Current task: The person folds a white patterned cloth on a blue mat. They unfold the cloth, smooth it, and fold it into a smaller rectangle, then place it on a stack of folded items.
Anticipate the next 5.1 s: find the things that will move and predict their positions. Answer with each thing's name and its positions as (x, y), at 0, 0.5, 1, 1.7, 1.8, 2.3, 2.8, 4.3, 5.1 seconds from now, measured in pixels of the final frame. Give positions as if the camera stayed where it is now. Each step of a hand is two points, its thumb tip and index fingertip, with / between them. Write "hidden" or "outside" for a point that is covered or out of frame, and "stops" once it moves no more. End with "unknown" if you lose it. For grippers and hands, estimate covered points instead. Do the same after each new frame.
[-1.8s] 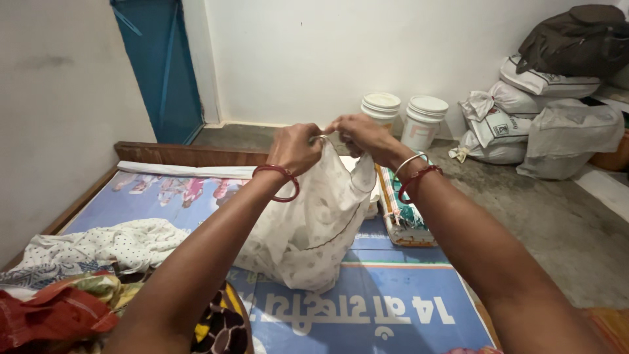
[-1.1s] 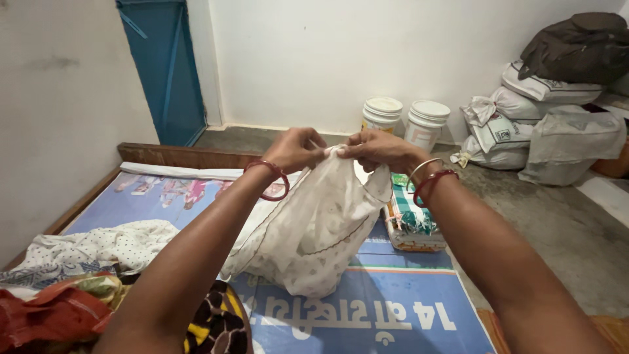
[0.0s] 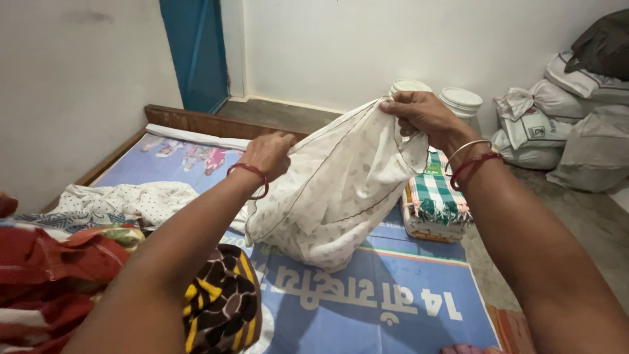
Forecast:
white cloth with grey floral pattern: (329, 192) (342, 190) (348, 191) (338, 179) (341, 181) (339, 197) (346, 186) (333, 171) (329, 177)
left hand: (287, 154)/(294, 144) (296, 174)/(306, 169) (317, 193)/(310, 186) (293, 119)/(290, 118) (301, 113)/(297, 112) (363, 112)/(360, 108) (330, 152)/(312, 134) (213, 100)/(228, 86) (230, 104)/(229, 103)
right hand: (383, 103)/(385, 109) (378, 96)/(378, 102) (388, 92)/(389, 99) (425, 89)/(423, 95) (420, 88)/(417, 98) (358, 128)/(357, 135) (373, 101)/(376, 113) (423, 88)/(424, 96) (417, 92)/(419, 103)

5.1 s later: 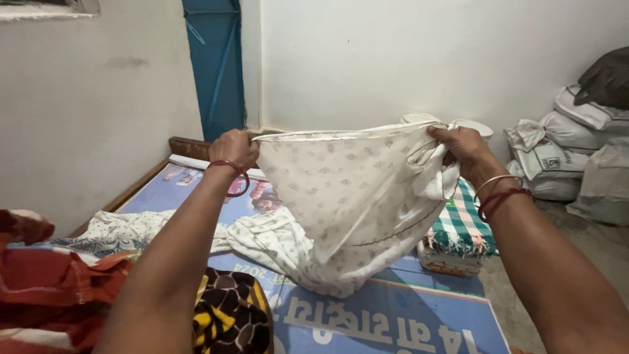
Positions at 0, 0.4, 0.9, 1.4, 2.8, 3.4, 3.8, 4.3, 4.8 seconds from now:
white cloth with grey floral pattern: (346, 208) (333, 201) (362, 30) outside (305, 242) (330, 258) (323, 255) (327, 254) (325, 263)
left hand: (257, 140)/(256, 139) (235, 113)/(234, 112) outside outside (225, 142)/(226, 144) (356, 178)/(359, 178) (338, 165)/(339, 170) (342, 165)/(348, 157) (347, 162)/(355, 157)
right hand: (430, 131)/(433, 141) (400, 154)/(411, 156) outside unknown

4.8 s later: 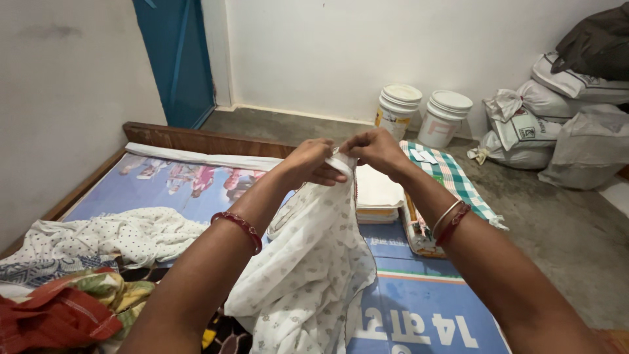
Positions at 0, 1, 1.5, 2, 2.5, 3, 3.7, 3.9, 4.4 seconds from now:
white cloth with grey floral pattern: (307, 264) (310, 254) (323, 236) (330, 218) (329, 219) (324, 209) (491, 26) outside (538, 67)
left hand: (327, 151)/(334, 143) (320, 181)/(317, 155) (305, 156)/(298, 152) (251, 169)/(253, 165) (223, 178)/(228, 182) (235, 108)/(235, 93) outside unknown
right hand: (349, 153)/(342, 151) (372, 140)/(369, 142) (408, 117)/(403, 116) (434, 103)/(435, 101) (442, 109)/(444, 103) (459, 140)/(453, 142) outside outside outside

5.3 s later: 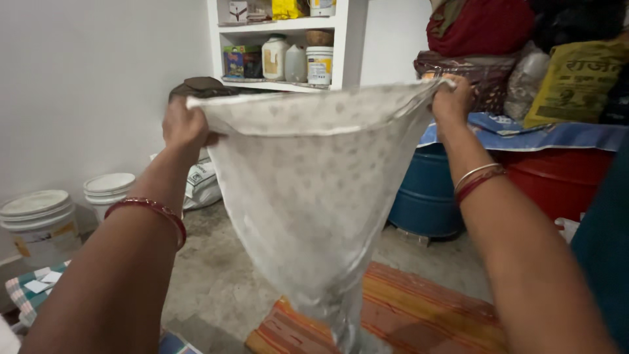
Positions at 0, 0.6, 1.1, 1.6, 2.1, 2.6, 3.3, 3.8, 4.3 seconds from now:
white cloth with grey floral pattern: (314, 192) (307, 226) (304, 178) (282, 197) (253, 223) (264, 198) (283, 221) (276, 182) (272, 250)
left hand: (195, 114)/(196, 104) (170, 159)/(172, 168) unknown
right hand: (437, 88)/(435, 84) (401, 116)/(402, 114) (393, 111)/(399, 98) (382, 104)/(384, 100) (371, 119)/(369, 116) (403, 87)/(405, 81) (370, 113)/(370, 125) (392, 95)/(398, 81) (363, 205)/(367, 206)

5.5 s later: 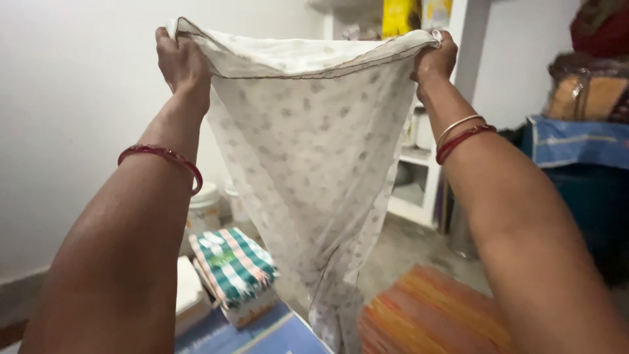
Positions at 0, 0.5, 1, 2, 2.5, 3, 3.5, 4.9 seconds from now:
white cloth with grey floral pattern: (314, 167) (198, 101) (98, 249) outside outside outside outside outside
left hand: (181, 34)/(179, 30) outside outside outside outside outside outside outside
right hand: (434, 37)/(421, 40) outside (209, 83)/(210, 85) outside outside outside outside outside

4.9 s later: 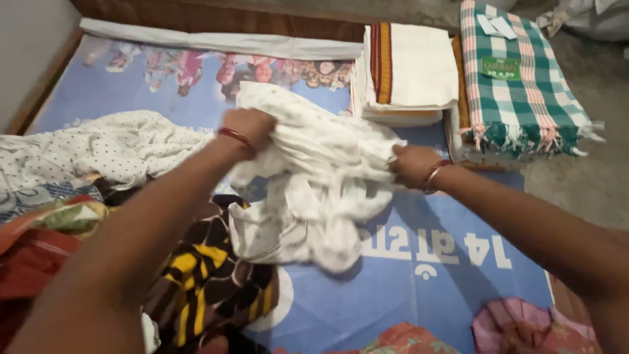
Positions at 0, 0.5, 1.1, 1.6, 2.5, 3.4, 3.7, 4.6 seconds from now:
white cloth with grey floral pattern: (313, 175) (316, 170) (314, 171) (313, 166) (313, 175) (343, 205) (373, 188) (442, 211)
left hand: (263, 138)/(266, 135) (274, 149)/(288, 132) (312, 167)/(309, 161) (233, 152)/(239, 137) (269, 179)/(273, 174) (398, 148)/(382, 113) (362, 94)/(360, 85) (395, 90)/(393, 82)
right hand: (397, 181)/(397, 175) (398, 161)/(391, 152) (356, 176)/(364, 170) (390, 153)/(391, 146) (367, 204)/(373, 202) (442, 101)/(429, 76) outside outside

